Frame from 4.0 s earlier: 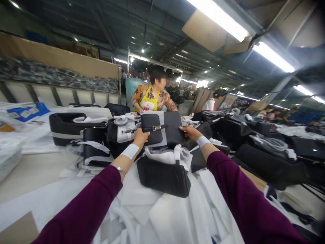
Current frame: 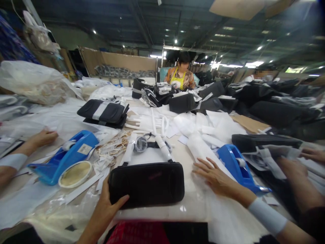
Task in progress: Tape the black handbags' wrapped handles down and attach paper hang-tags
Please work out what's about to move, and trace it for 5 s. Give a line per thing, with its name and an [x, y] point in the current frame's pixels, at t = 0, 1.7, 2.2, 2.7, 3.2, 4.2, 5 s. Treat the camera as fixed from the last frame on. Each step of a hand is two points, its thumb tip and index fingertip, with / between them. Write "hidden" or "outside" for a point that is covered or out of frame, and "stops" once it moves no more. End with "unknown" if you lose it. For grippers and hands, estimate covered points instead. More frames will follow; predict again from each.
left hand: [126, 190]/[112, 171] [127, 160]/[129, 155] [130, 155]/[133, 148] [132, 150]/[135, 146] [133, 154]/[133, 147] [126, 163]/[132, 154] [126, 167]/[129, 164]
right hand: [210, 180]/[193, 174] [171, 161]/[167, 154] [167, 152]/[165, 147] [166, 145]/[167, 147] [167, 146]/[168, 147] [169, 156]/[167, 152] [173, 165]/[170, 169]

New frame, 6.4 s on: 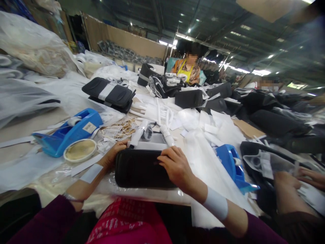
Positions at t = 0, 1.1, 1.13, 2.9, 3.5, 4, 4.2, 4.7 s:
left hand: [129, 151]/[132, 149] [129, 150]/[134, 147] [129, 150]/[134, 147] [124, 151]/[130, 142] [133, 157]/[132, 150] [133, 156]/[131, 149] [135, 152]/[130, 148] [136, 150]/[128, 150]

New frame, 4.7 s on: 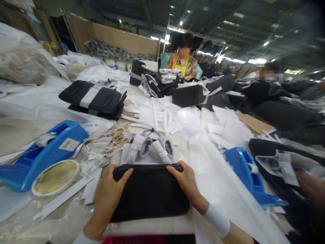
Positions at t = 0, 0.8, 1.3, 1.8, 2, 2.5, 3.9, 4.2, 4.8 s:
left hand: [129, 168]/[120, 167] [129, 142]/[132, 134] [154, 156]/[159, 158] [150, 155]/[156, 155] [149, 153]/[155, 146] [149, 154]/[155, 143] unknown
right hand: [169, 166]/[175, 171] [170, 165]/[176, 170] [170, 166]/[175, 168] [165, 154]/[167, 139] [169, 154]/[173, 138] [170, 149]/[172, 133] [136, 162]/[131, 161] [153, 173]/[147, 163] [159, 175]/[154, 169]

